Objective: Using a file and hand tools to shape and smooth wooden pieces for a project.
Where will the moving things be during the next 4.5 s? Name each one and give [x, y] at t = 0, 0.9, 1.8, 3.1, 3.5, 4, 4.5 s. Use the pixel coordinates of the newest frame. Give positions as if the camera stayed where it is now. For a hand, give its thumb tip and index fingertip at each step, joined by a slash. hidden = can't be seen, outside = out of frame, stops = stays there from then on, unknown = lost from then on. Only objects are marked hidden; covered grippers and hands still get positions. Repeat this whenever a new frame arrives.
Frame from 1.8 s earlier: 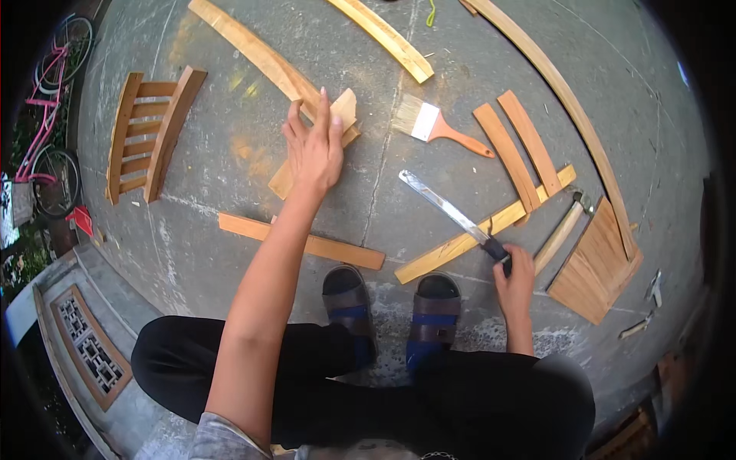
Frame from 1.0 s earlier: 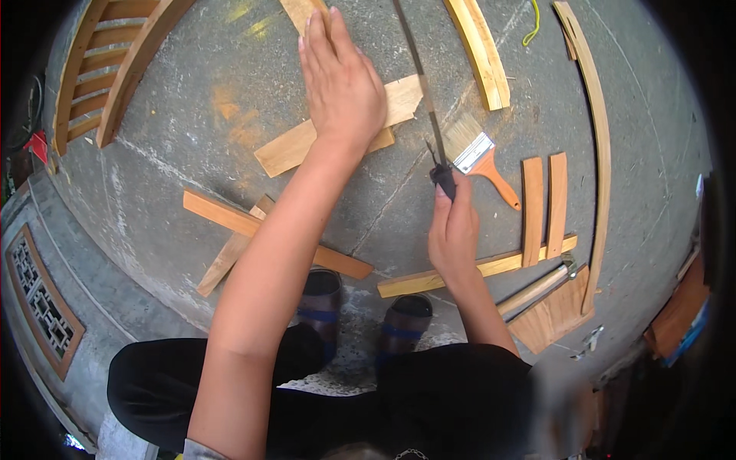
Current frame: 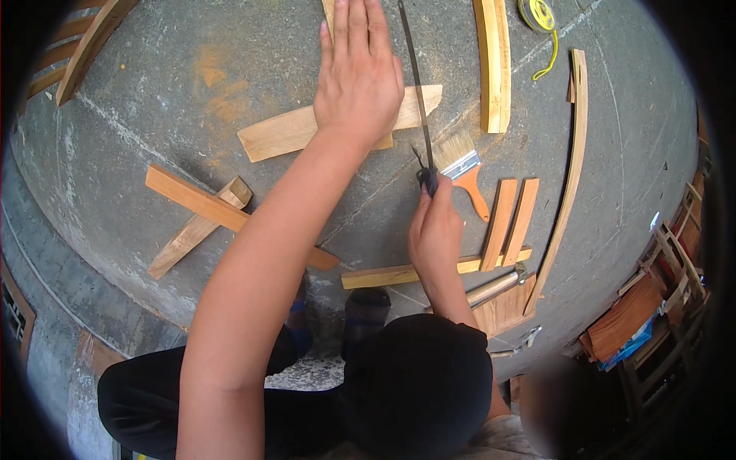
hand saw with narrow blade and black handle: [421, 103] [418, 102] [417, 87] [452, 65] [469, 55] [484, 121] [435, 146]
short pale wooden piece with notched end: [339, 122] [338, 122] [337, 123] [350, 124] [350, 116] [362, 119] [359, 120]
left hand: [385, 52]/outside [388, 54]/[374, 7] [389, 52]/[377, 10] [398, 55]/[399, 22] [401, 57]/[409, 28] [409, 70]/[409, 33] [391, 58]/[379, 12]
right hand: [424, 196]/[434, 174] [420, 191]/[431, 175] [417, 166]/[426, 158] [437, 108]/[428, 118] [446, 111]/[436, 98] [465, 188]/[458, 181] [433, 235]/[449, 198]

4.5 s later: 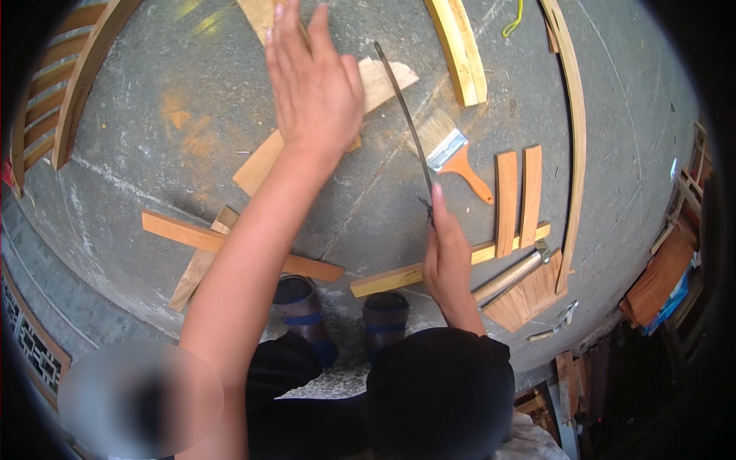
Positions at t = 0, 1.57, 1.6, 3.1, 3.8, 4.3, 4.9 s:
hand saw with narrow blade and black handle: [414, 133] [405, 104] [406, 107] [393, 93] [406, 112] [408, 114] [412, 53]
left hand: [338, 54]/[312, 12] [343, 54]/outside [342, 53]/outside [335, 58]/[277, 11] unknown
right hand: [433, 228]/[438, 187] [443, 189]/[429, 139] [445, 194]/[432, 146] [444, 186]/[431, 139] [444, 191]/[436, 148] [438, 197]/[433, 155] [432, 138]/[424, 134]

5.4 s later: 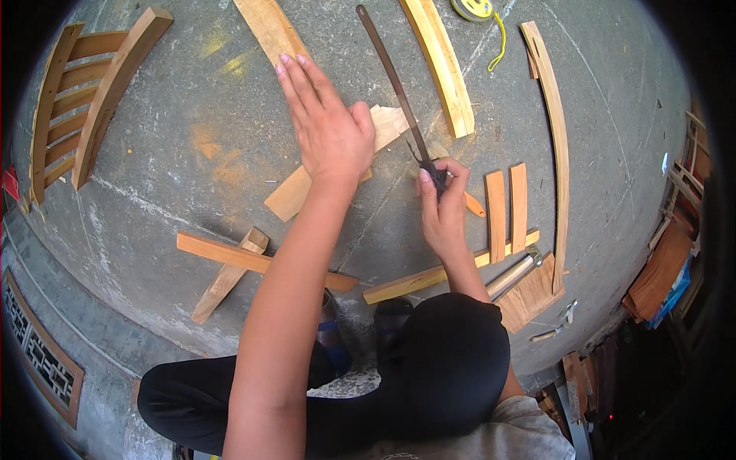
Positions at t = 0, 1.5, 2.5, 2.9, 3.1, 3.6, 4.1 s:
hand saw with narrow blade and black handle: [404, 101] [383, 91] [375, 91] [386, 111] stops
right hand: [424, 174]/[428, 165] [417, 148]/[413, 153] [412, 152]/[416, 150] [419, 173]/[425, 171] [422, 174]/[428, 172] [419, 174]/[426, 172] [418, 169]/[425, 169]

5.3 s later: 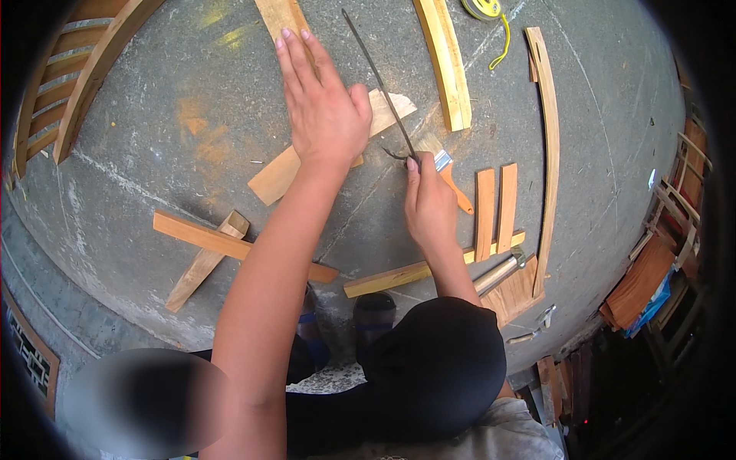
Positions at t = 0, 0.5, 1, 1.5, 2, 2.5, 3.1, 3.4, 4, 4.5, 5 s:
hand saw with narrow blade and black handle: [386, 95] [385, 92] [388, 90] [389, 96] [402, 110] [396, 94] [392, 85] [379, 68] [412, 108] [393, 78] [396, 78]
right hand: [413, 163]/[418, 163] [412, 161]/[419, 161] [414, 160]/[421, 161] [418, 162]/[424, 163] [425, 175]/[430, 174] [421, 160]/[427, 162] [417, 153]/[421, 151] [411, 143]/[419, 144] [432, 168]/[437, 167] [420, 146]/[424, 146] [421, 146]/[427, 147]

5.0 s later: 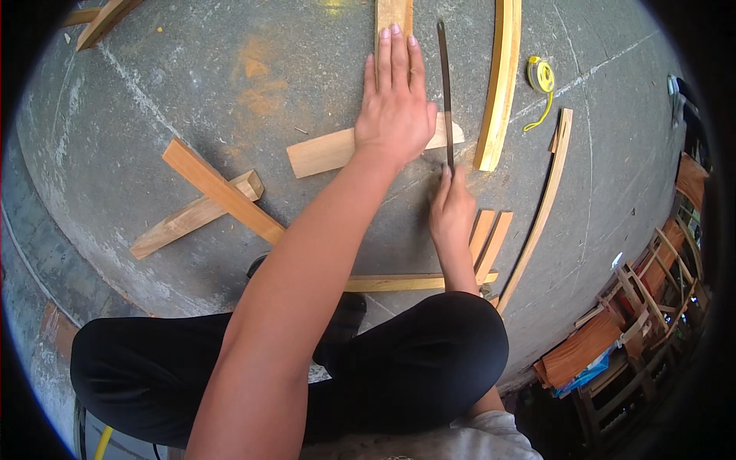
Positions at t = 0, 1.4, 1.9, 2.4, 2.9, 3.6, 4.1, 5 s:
hand saw with narrow blade and black handle: [447, 106] [446, 111] [442, 102] [444, 112] [446, 136] [462, 111] [446, 151] [433, 129]
right hand: [447, 171]/[450, 173] [449, 176]/[452, 179] [446, 165]/[450, 169] [447, 178]/[451, 181] [449, 210]/[459, 172] [459, 190]/[475, 153] [432, 219]/[447, 197] [437, 205]/[450, 169]

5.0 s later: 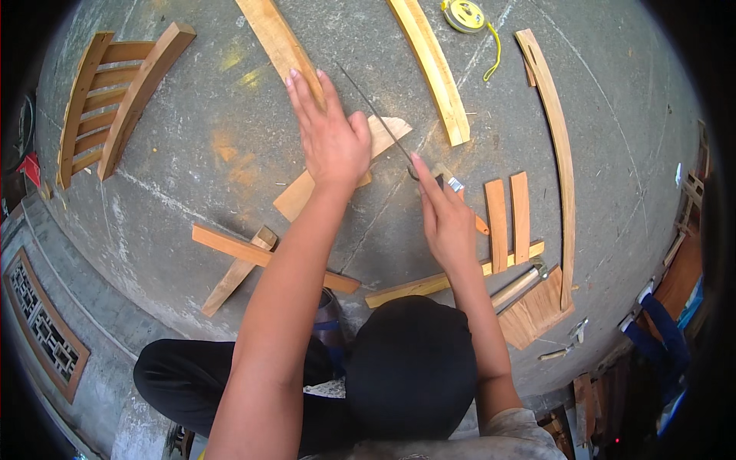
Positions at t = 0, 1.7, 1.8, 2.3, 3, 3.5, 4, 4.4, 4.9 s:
hand saw with narrow blade and black handle: [389, 131] [412, 138] [409, 127] [408, 143] [382, 99] [410, 135] [415, 136] [399, 110] [386, 98]
right hand: [429, 200]/[419, 161] [446, 197]/[438, 163] [448, 196]/[437, 161] [443, 206]/[432, 173] [427, 175]/[406, 131] [445, 204]/[430, 168] [449, 205]/[434, 171] [440, 194]/[422, 151] [435, 181]/[410, 133]

